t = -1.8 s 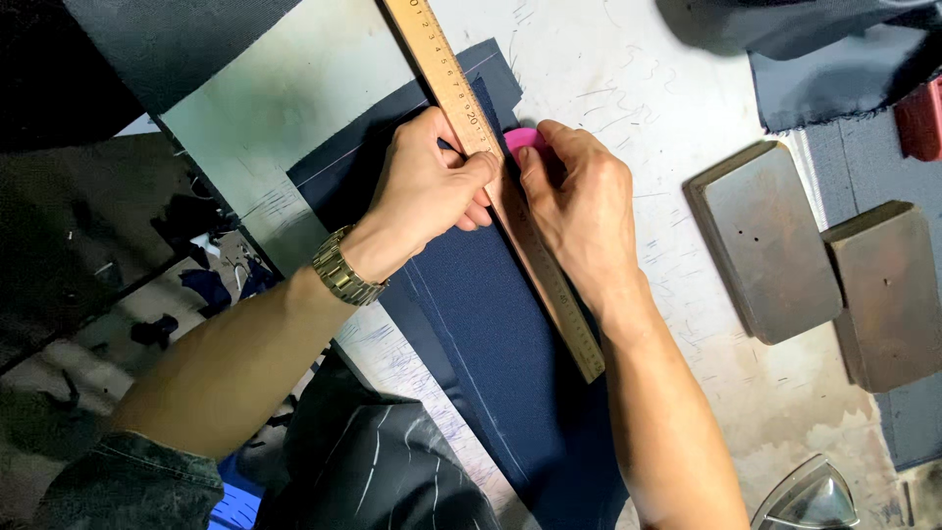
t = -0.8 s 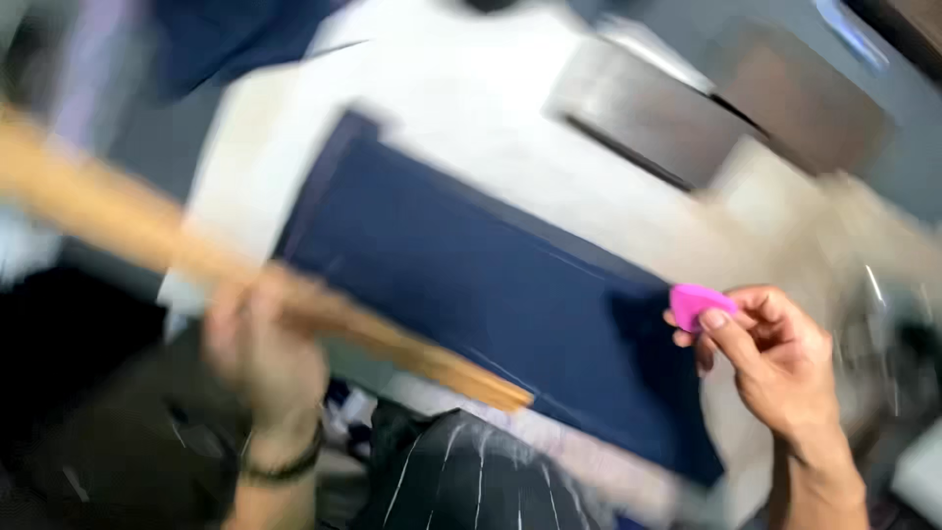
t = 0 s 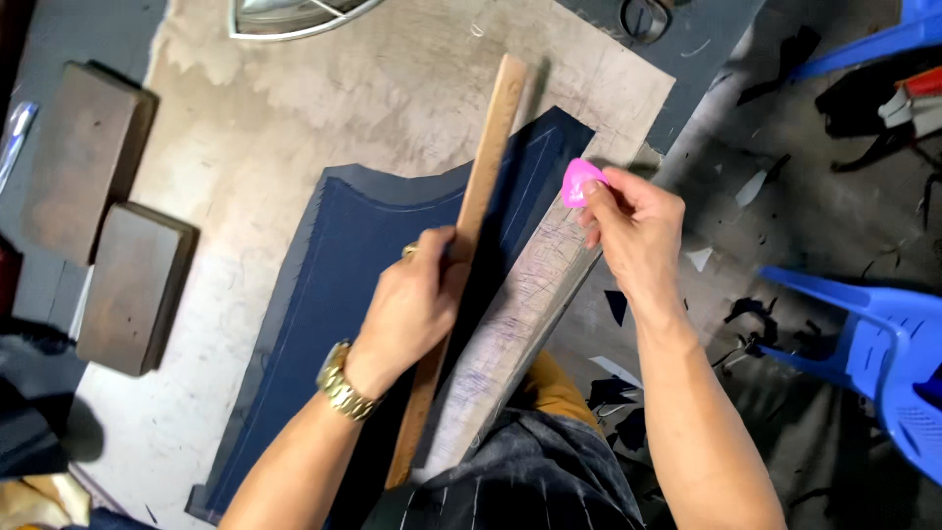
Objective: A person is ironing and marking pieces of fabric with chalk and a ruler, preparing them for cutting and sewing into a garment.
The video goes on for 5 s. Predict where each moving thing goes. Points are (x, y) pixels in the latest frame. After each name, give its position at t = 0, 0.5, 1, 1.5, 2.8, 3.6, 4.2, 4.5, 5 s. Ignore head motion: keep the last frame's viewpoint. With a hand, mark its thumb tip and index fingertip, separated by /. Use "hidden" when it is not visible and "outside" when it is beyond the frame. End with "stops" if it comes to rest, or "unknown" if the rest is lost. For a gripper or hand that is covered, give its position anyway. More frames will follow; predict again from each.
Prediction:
wooden ruler: (458, 265) (505, 221) (509, 210) (508, 210) (490, 240) (484, 260) (452, 313) (449, 317) (441, 332)
pink tailor's chalk: (583, 183) (586, 164) (578, 163) (579, 158) (555, 184) (532, 232) (526, 247) (525, 249) (496, 299)
left hand: (458, 271)/(452, 241) (505, 235)/(499, 205) (503, 232)/(500, 202) (502, 231)/(499, 201) (484, 265)/(482, 238) (479, 285)/(475, 260) (446, 335)/(446, 309) (443, 341)/(442, 316) (431, 353)/(432, 331)
right hand: (591, 183)/(597, 171) (591, 159)/(597, 149) (587, 159)/(589, 150) (587, 153)/(586, 147) (560, 178)/(558, 171) (539, 228)/(536, 222) (531, 246)/(525, 244) (528, 249)/(521, 249) (499, 298)/(492, 300)

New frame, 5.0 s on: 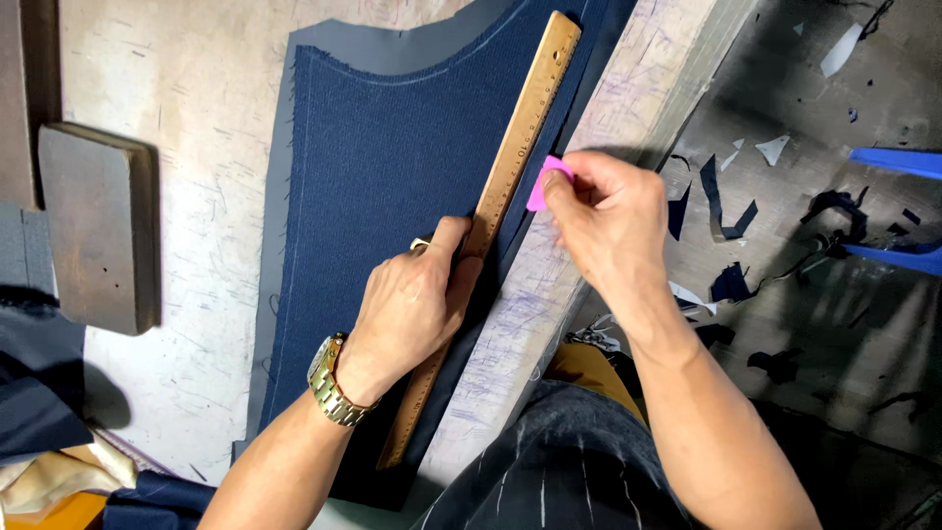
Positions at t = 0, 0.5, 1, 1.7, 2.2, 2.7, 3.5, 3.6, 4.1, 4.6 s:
wooden ruler: (477, 238) (449, 297) (448, 302) (424, 345) (420, 347) (401, 378) (392, 389) (388, 397) (377, 413) (377, 414)
pink tailor's chalk: (548, 183) (547, 187) (513, 250) (516, 251) (490, 296) (493, 295) (466, 337) (466, 336) (467, 336) (437, 379)
left hand: (468, 267)/(466, 239) (443, 325)/(442, 294) (441, 327)/(439, 300) (415, 372)/(416, 340) (412, 374)/(411, 346) (391, 403)/(394, 375) (384, 415)/(384, 389) (377, 422)/(379, 395) (370, 438)/(369, 413) (368, 438)/(370, 412)
right hand: (552, 180)/(542, 184) (552, 183)/(542, 184) (524, 244)/(511, 249) (521, 251)/(512, 251) (494, 298)/(493, 287) (496, 295)/(496, 283) (470, 338)/(471, 326) (470, 338)/(473, 325) (470, 336)/(469, 326) (443, 379)/(444, 367)

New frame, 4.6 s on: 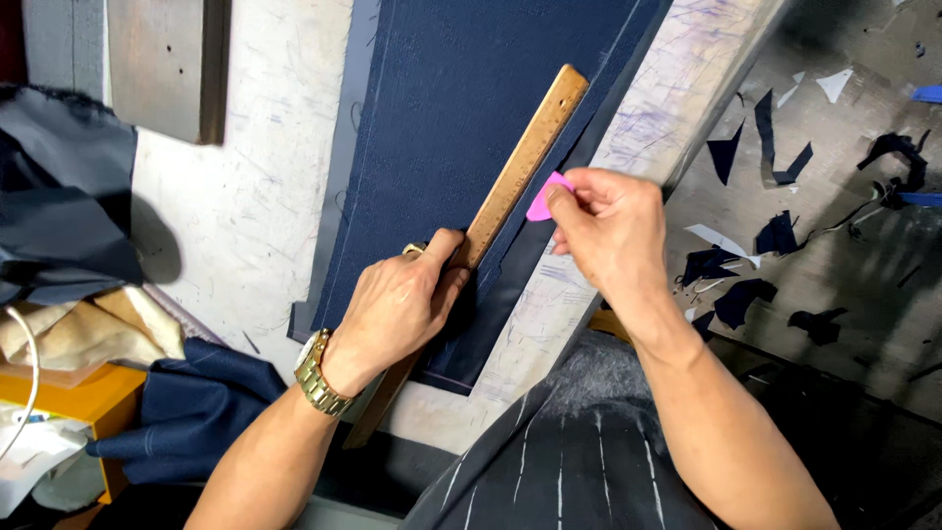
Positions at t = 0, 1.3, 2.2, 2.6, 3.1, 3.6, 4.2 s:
wooden ruler: (467, 253) (460, 266) (453, 279) (454, 281) (428, 313) (418, 351) (420, 351)
pink tailor's chalk: (548, 196) (502, 277) (488, 300) (454, 366) stops
left hand: (456, 279)/(458, 251) (452, 289)/(445, 276) (443, 306)/(438, 291) (443, 307)/(439, 294) (422, 334)/(419, 316) (413, 368)/(414, 345) (415, 372)/(413, 351)
right hand: (558, 191)/(555, 184) (504, 273)/(507, 261) (490, 295)/(486, 287) (456, 359)/(452, 357) (457, 364)/(459, 351) (454, 360)/(461, 343) (449, 359)/(455, 349)

